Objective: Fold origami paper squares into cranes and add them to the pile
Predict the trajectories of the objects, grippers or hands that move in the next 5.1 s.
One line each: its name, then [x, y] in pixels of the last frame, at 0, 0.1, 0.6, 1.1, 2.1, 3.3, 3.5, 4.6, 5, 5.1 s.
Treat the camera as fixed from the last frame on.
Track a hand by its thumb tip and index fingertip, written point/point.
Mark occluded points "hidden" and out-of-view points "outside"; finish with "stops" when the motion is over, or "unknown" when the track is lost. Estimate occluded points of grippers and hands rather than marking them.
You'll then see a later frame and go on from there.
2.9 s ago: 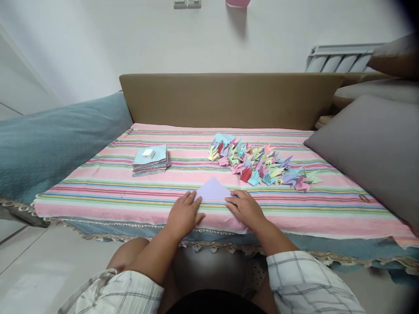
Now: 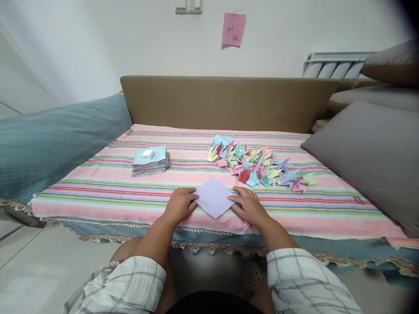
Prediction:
lavender origami paper: [213, 197] [213, 196] [213, 190] [213, 189] stops
left hand: [197, 202]/[200, 198] [195, 201]/[197, 197] [195, 196]/[193, 199] [196, 194]/[191, 197] [220, 219]/[219, 197] [217, 215]/[219, 197] [217, 215]/[218, 197] unknown
right hand: [232, 206]/[227, 198] [233, 204]/[228, 198] [233, 197]/[232, 199] [232, 194]/[236, 200] [227, 199]/[225, 194] [211, 209]/[210, 191] [214, 210]/[213, 193] [241, 195]/[237, 196] [234, 188]/[236, 196] [233, 188]/[235, 197]

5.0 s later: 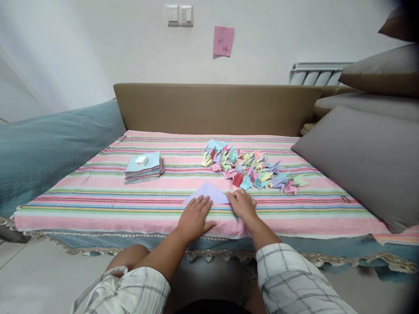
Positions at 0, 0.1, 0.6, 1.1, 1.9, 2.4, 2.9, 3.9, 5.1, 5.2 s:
lavender origami paper: [208, 192] [208, 192] [208, 193] [208, 192] [207, 190] [207, 193] [206, 195] [208, 205] [204, 194] [204, 194]
right hand: [229, 192]/[230, 200] [227, 192]/[230, 202] [225, 197]/[228, 203] [219, 209]/[215, 202] [216, 213]/[209, 198] [217, 214]/[211, 202] [217, 212]/[212, 201] [230, 209]/[223, 202] [210, 204]/[208, 196] [209, 205]/[207, 196]

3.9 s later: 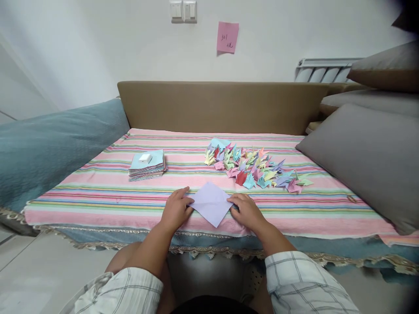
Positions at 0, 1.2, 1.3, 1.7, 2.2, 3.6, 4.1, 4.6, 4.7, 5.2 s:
lavender origami paper: [211, 203] [207, 192] [207, 192] [208, 190] [214, 196] [215, 191] [214, 197] [212, 197] [211, 198] [209, 199]
left hand: [191, 206]/[194, 203] [196, 189]/[193, 192] [196, 189]/[194, 192] [202, 199]/[201, 189] [203, 207]/[207, 199] [205, 203]/[204, 190] [205, 203]/[203, 188] [204, 202]/[204, 191] stops
right hand: [233, 207]/[226, 200] [213, 202]/[211, 194] [212, 203]/[210, 194] [211, 203]/[209, 194] [212, 203]/[210, 196] [209, 204]/[208, 200] [222, 192]/[232, 177] [218, 195]/[215, 187] [217, 196]/[213, 189] [217, 205]/[211, 194]

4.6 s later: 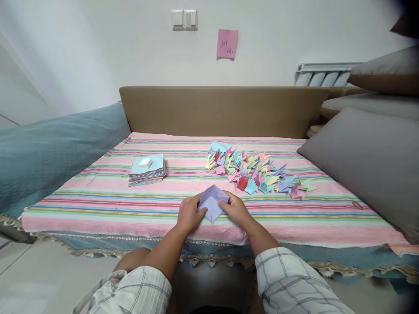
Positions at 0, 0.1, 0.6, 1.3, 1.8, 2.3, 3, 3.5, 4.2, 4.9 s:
left hand: [205, 208]/[205, 197] [205, 208]/[205, 199] [205, 208]/[204, 197] [205, 211]/[212, 200] [205, 213]/[215, 204] [200, 215]/[210, 208] [215, 225]/[210, 216] [208, 219]/[213, 211] [204, 208]/[207, 205] [203, 205]/[209, 199]
right hand: [219, 201]/[216, 193] [219, 202]/[214, 194] [219, 211]/[212, 200] [221, 209]/[217, 210] [225, 211]/[216, 203] [224, 209]/[220, 209] [222, 211]/[219, 209] [222, 213]/[215, 206] [220, 214]/[217, 206] [217, 212]/[216, 205]

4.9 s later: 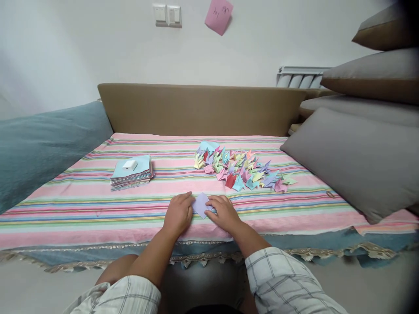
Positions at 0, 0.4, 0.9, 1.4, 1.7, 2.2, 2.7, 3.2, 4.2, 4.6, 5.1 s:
left hand: [192, 206]/[198, 200] [203, 211]/[208, 207] [204, 214]/[207, 205] [201, 210]/[198, 194] [190, 207]/[196, 199] [191, 208]/[196, 198] [193, 208]/[196, 198] [188, 208]/[193, 201] [197, 207]/[199, 205] [200, 209]/[202, 207] [202, 208]/[204, 206]

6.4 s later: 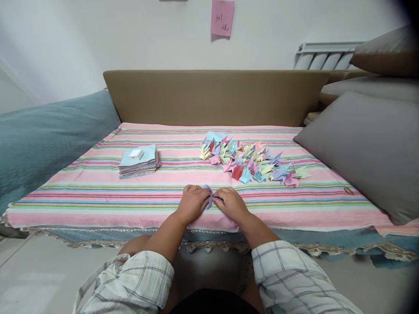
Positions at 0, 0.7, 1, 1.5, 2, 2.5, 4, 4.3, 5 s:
lavender origami paper: [209, 196] [207, 197] [208, 195] [209, 194] [209, 193] [210, 195] [214, 190] [218, 191] [215, 193]
left hand: [209, 200]/[212, 196] [213, 215]/[209, 203] [210, 206]/[211, 205] [211, 205]/[212, 205] [210, 206]/[211, 204] [214, 205]/[211, 197] [216, 202]/[217, 194] [219, 203]/[220, 196] [212, 198]/[210, 199]
right hand: [213, 200]/[212, 198] [214, 199]/[211, 198] [214, 199]/[211, 197] [214, 199]/[212, 198] [215, 199]/[212, 198] [216, 200]/[212, 197] [219, 197]/[215, 192] [224, 187]/[220, 187] [219, 189]/[220, 190]

